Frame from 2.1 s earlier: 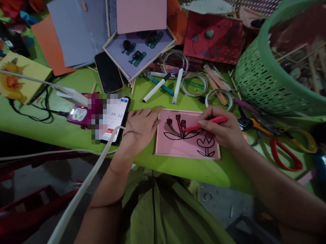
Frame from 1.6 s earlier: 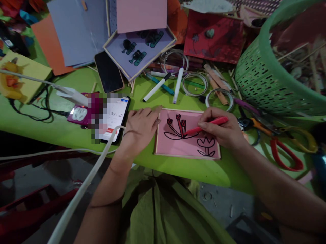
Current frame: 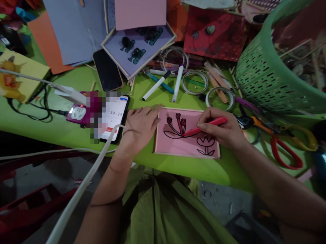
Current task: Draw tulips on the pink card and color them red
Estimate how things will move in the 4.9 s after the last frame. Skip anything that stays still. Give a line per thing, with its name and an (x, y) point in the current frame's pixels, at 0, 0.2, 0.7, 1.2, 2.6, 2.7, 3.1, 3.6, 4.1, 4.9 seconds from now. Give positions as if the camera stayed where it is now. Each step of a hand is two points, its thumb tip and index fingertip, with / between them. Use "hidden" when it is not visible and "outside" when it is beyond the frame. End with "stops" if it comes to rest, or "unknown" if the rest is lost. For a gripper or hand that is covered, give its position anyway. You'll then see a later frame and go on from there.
red marker pen: (206, 127) (205, 127) (210, 120) (209, 121) (207, 118) (206, 118) (206, 119) (207, 120) (210, 121) (209, 122)
right hand: (195, 125)/(202, 129) (193, 126)/(202, 129) (198, 117)/(207, 122) (197, 118)/(205, 122) (200, 116)/(203, 119) (198, 116)/(202, 119) (194, 116)/(201, 119) (198, 118)/(203, 122) (199, 116)/(207, 121) (197, 119)/(205, 123)

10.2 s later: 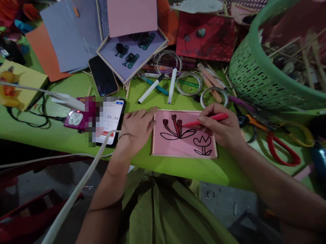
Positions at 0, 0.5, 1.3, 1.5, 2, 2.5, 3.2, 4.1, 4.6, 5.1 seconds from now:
red marker pen: (205, 121) (205, 121) (205, 123) (204, 123) (204, 124) (204, 127) (204, 128) (205, 126) (204, 127) (208, 116)
right hand: (193, 118)/(203, 122) (192, 118)/(203, 123) (193, 120)/(202, 123) (192, 119)/(202, 124) (192, 122)/(202, 126) (192, 125)/(201, 128) (191, 125)/(200, 129) (193, 124)/(201, 128) (193, 125)/(201, 129) (204, 114)/(205, 115)

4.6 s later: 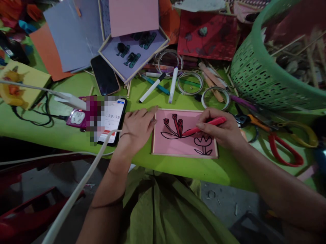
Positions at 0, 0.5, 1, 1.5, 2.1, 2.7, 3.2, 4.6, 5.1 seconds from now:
red marker pen: (205, 127) (209, 116) (205, 116) (188, 117) (187, 119) stops
left hand: (153, 120)/(157, 108) (153, 120)/(156, 109) (149, 140)/(157, 129) (151, 145)/(160, 133) (151, 144)/(158, 135) (151, 140)/(160, 129) stops
right hand: (193, 125)/(202, 128) (205, 113)/(206, 115) (195, 115)/(201, 116) (178, 117)/(189, 114) (176, 119)/(184, 119) stops

